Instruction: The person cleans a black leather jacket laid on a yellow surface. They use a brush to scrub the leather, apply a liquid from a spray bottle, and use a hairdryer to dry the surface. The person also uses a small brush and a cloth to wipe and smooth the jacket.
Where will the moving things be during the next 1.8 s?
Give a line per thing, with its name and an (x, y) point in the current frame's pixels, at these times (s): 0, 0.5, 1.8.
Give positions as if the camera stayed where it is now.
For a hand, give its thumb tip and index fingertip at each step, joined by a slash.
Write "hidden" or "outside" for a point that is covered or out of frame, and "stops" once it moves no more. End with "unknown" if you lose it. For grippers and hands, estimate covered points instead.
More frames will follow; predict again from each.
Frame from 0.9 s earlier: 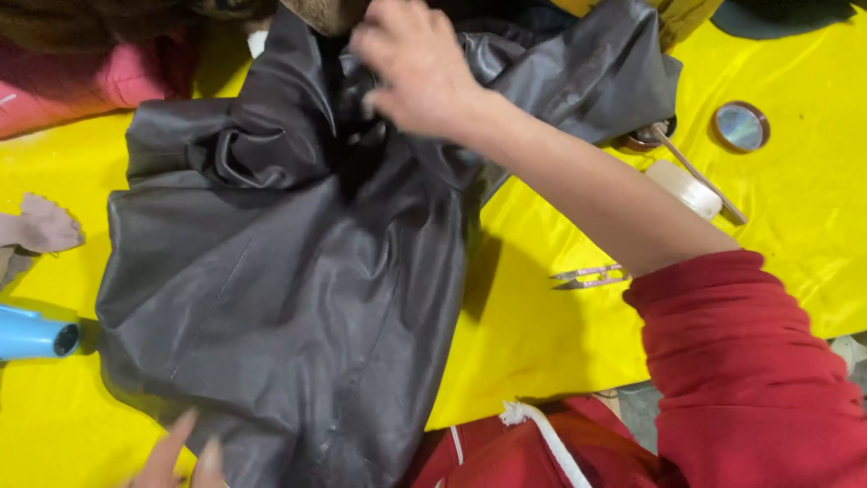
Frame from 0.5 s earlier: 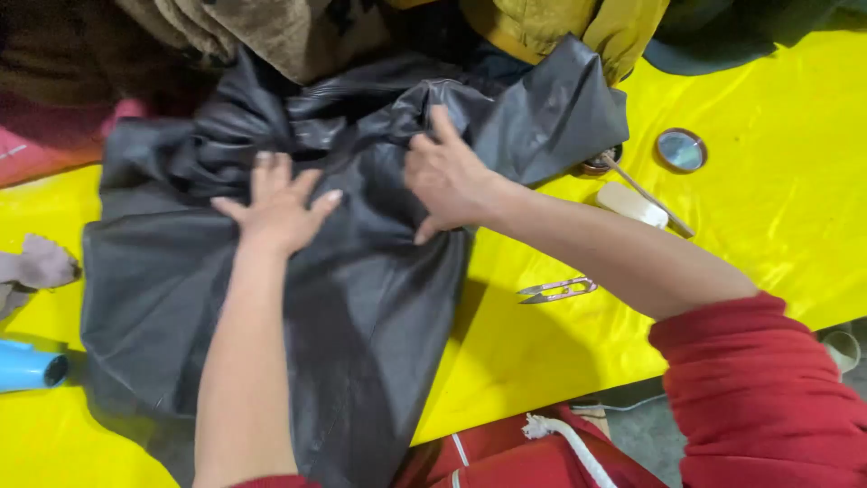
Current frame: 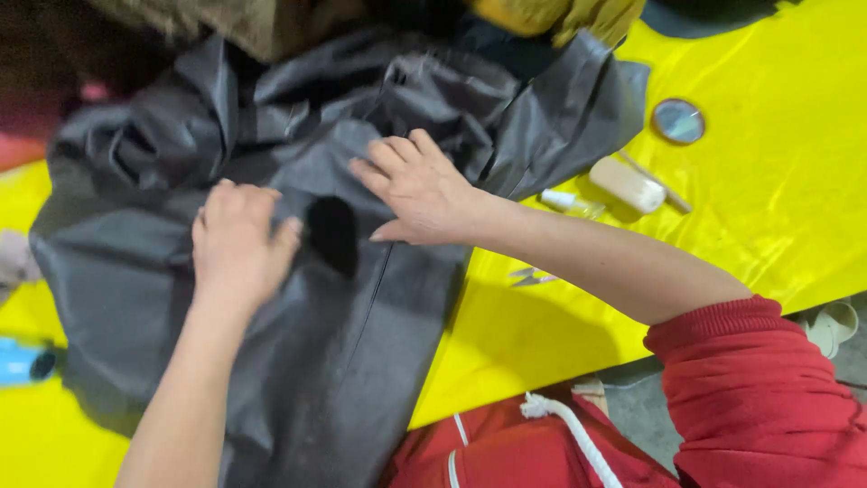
black leather jacket: (305, 237) (288, 256) (296, 250)
left hand: (294, 228)/(278, 201) (213, 396)/(177, 373) (347, 466)/(261, 393)
right hand: (377, 242)/(358, 166) (364, 193)/(362, 147) (275, 338)/(249, 288)

